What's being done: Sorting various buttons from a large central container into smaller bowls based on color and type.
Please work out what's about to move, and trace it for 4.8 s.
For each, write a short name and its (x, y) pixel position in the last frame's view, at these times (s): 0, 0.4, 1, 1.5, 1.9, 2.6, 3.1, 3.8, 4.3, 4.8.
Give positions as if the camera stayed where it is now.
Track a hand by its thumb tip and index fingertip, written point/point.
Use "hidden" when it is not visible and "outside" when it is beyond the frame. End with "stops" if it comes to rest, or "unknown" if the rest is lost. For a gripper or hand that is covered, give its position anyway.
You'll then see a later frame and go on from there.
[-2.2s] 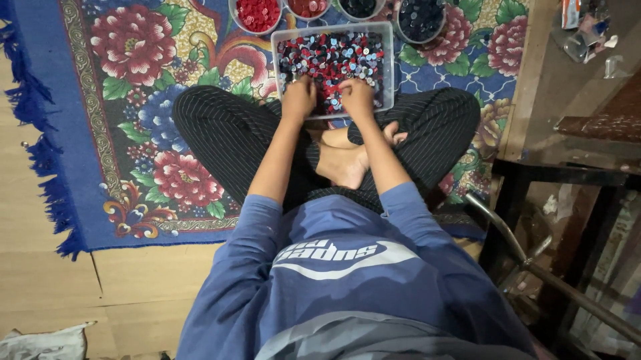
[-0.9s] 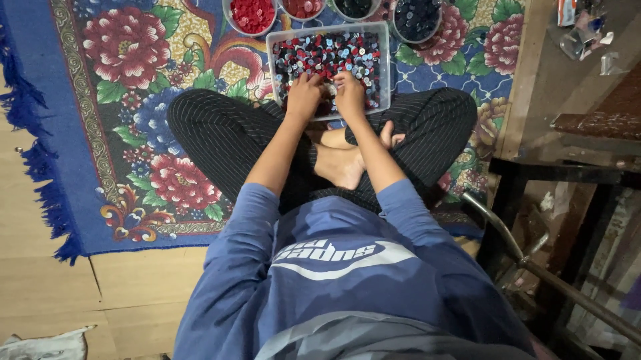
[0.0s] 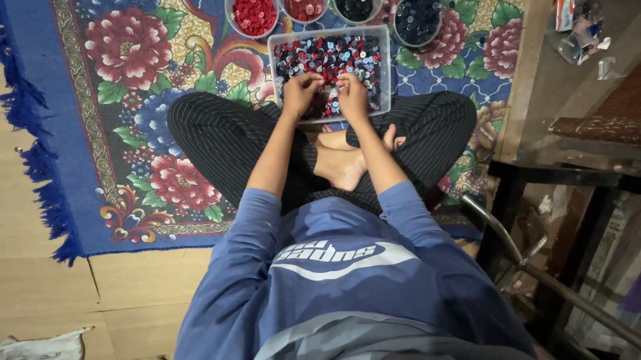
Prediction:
dark red button: (320, 81) (284, 36) hidden hidden hidden hidden hidden hidden hidden hidden
black button: hidden hidden hidden (322, 81) (323, 79) (322, 81) (319, 79) (318, 45) (376, 36) hidden
left hand: (324, 84)/(324, 79) (282, 37)/(286, 35) (315, 93)/(315, 69) (319, 86)/(320, 80) (321, 86)/(321, 80) (322, 90)/(319, 82) (316, 80)/(315, 75) (316, 48)/(316, 41) (376, 45)/(368, 21) (318, 92)/(316, 87)
right hand: (347, 86)/(338, 78) (348, 90)/(338, 77) (323, 91)/(321, 74) (327, 84)/(326, 78) (327, 82)/(326, 76) (328, 81)/(328, 76) (329, 84)/(322, 77) (338, 84)/(329, 73) (338, 84)/(337, 86) (327, 94)/(328, 87)

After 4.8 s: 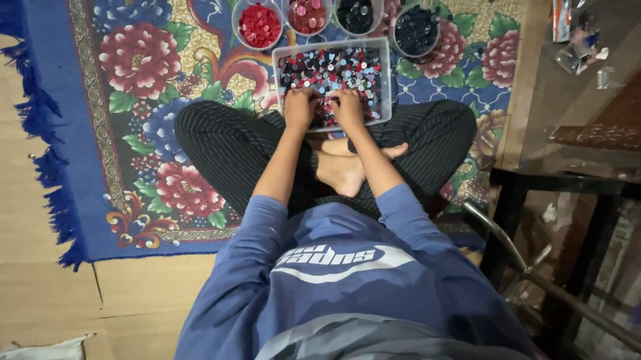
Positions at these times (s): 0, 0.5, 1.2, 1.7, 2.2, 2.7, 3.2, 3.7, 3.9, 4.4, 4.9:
left hand: (320, 102)/(318, 97) (327, 97)/(326, 90) (327, 96)/(322, 92) (327, 94)/(325, 87) (327, 96)/(329, 89) (270, 37)/(237, 14) (327, 100)/(323, 99) (330, 104)/(330, 94) (331, 100)/(329, 91) stops
right hand: (329, 104)/(329, 97) (330, 94)/(331, 88) (329, 93)/(334, 88) (331, 91)/(331, 87) (328, 100)/(328, 93) (321, 110)/(318, 75) (335, 108)/(327, 103) (335, 96)/(329, 88) (335, 97)/(330, 89) (334, 97)/(332, 91) (334, 96)/(335, 81)

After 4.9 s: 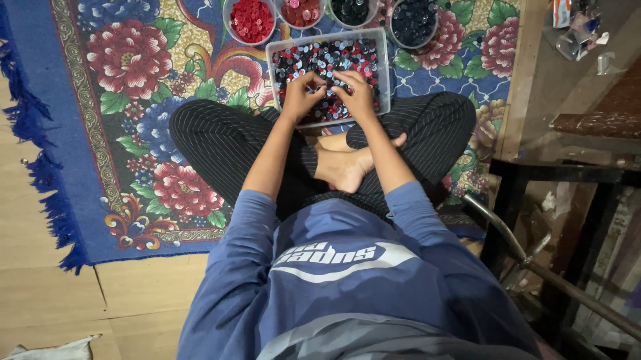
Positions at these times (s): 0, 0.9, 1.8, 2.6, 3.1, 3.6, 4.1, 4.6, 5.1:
dark blue button: hidden hidden hidden (318, 75) (320, 75) (323, 74) (369, 51) hidden hidden
left hand: (328, 90)/(325, 83) (310, 79)/(302, 56) (308, 78)/(304, 76) (315, 73)/(310, 70) (318, 78)/(315, 73) (319, 80)/(315, 74) (315, 80)/(312, 79) (317, 84)/(314, 80) (320, 90)/(321, 79)
right hand: (331, 88)/(331, 73) (397, 31)/(415, 20) (312, 74)/(309, 63) (320, 82)/(324, 75) (325, 77)/(318, 72) (323, 78)/(323, 72) (369, 58)/(374, 52) (333, 72)/(331, 56) (322, 86)/(322, 74)

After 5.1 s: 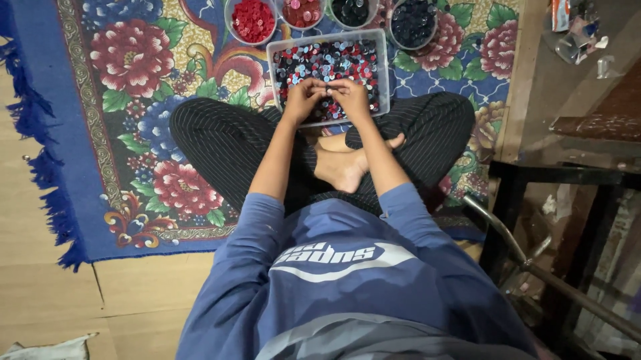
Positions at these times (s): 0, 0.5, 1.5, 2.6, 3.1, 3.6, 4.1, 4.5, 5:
dark blue button: (327, 88) (390, 34) hidden hidden hidden hidden hidden hidden hidden
small dark button: hidden hidden hidden (354, 52) (392, 44) hidden hidden hidden hidden
left hand: (325, 95)/(326, 85) (301, 78)/(300, 69) (316, 94)/(302, 74) (311, 91)/(301, 70) (320, 91)/(302, 73) (322, 105)/(320, 88) (317, 91)/(319, 82) (330, 90)/(328, 83) (328, 87)/(325, 82)
right hand: (327, 91)/(327, 80) (383, 37)/(387, 28) (324, 88)/(329, 79) (352, 58)/(357, 49) (382, 54)/(392, 41) (331, 99)/(331, 90) (335, 85)/(339, 77) (333, 87)/(331, 81) (331, 86)/(330, 78)

